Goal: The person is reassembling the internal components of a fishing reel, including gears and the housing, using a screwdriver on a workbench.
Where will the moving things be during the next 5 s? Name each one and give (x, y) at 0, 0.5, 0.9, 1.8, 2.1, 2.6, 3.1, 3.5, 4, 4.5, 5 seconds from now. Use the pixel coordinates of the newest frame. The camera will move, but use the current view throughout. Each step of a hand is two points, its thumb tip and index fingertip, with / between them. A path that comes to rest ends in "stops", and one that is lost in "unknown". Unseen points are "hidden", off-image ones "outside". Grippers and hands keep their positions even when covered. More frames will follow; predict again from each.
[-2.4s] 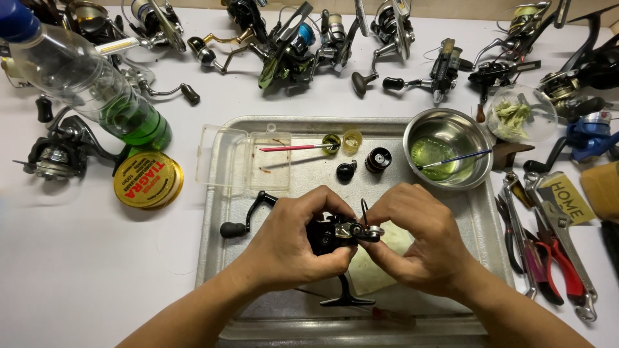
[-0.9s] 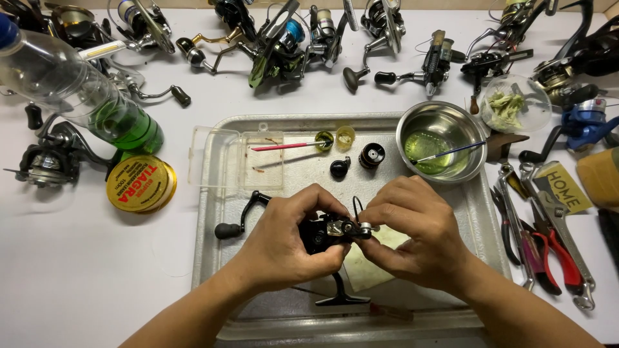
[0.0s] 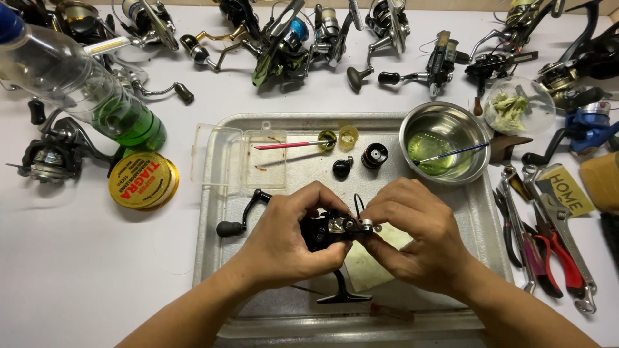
black spinning reel body: (329, 231) (328, 229) (329, 230) (332, 228) (331, 218) (319, 204) (321, 208) (350, 230) (345, 236) (343, 230) (350, 224)
left hand: (345, 245)/(345, 219) (347, 243)/(346, 219) (347, 244)/(347, 221) (348, 243)/(348, 219) (342, 230)/(343, 198) (313, 207)/(324, 173) (320, 214)/(329, 191) (360, 245)/(362, 215) (358, 255)/(359, 223) (356, 246)/(360, 213) (355, 237)/(361, 204)
right hand: (352, 232)/(362, 223) (356, 230)/(361, 217) (355, 231)/(360, 220) (369, 228)/(361, 219) (400, 203)/(393, 194) (371, 258)/(369, 253) (377, 265)/(380, 262) (442, 252)/(437, 244) (370, 236)/(372, 226) (418, 227)/(425, 220) (509, 202)/(516, 207)

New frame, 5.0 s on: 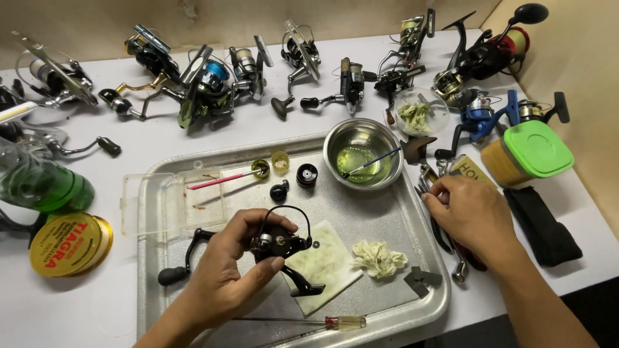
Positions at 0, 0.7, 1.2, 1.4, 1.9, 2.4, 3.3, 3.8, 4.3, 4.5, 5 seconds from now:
black spinning reel body: (277, 246) (269, 249) (262, 257) (261, 258) (266, 271) (272, 295) (265, 253) (263, 256) (265, 263) (265, 269) (274, 276)
small silver offset ring wrench: (441, 220) (380, 277) (331, 275) (331, 275) (339, 277) (345, 273) (337, 271) (327, 285) (334, 277) (336, 268) (340, 256)
left hand: (281, 258)/(285, 226) (278, 264)/(268, 235) (272, 269)/(259, 242) (276, 270)/(258, 241) (274, 291)/(276, 250) (281, 317)/(294, 282) (279, 269)/(267, 235) (279, 271)/(264, 239) (279, 279)/(266, 244) (279, 288)/(276, 250) (283, 296)/(291, 261)
right hand: (427, 195)/(435, 198) (381, 282)/(366, 280) (320, 276)/(315, 279) (319, 275)/(316, 280) (325, 279)/(328, 282) (331, 285)/(340, 275) (333, 268)/(323, 264) (319, 281)/(314, 279) (321, 277)/(314, 274) (325, 271)/(320, 269) (330, 261)/(324, 259)

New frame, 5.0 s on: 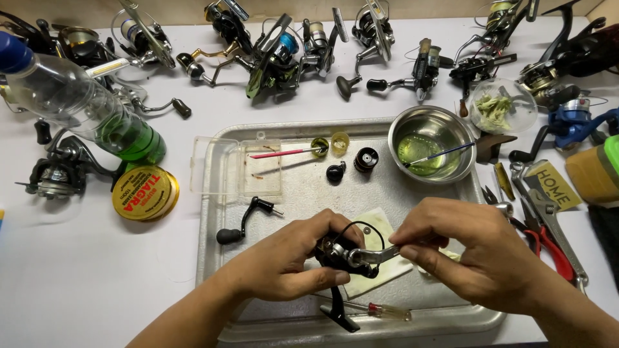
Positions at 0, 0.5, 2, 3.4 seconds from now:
black spinning reel body: (339, 254) (330, 236) stops
small silver offset ring wrench: (409, 246) (388, 269) (385, 270) (386, 264)
left hand: (347, 276)/(358, 242) (342, 253)/(339, 218) (339, 257)/(332, 223) (342, 252)/(334, 221)
right hand: (400, 249)/(393, 246) (384, 267)/(373, 261) (374, 266)/(370, 266) (375, 261)/(372, 261)

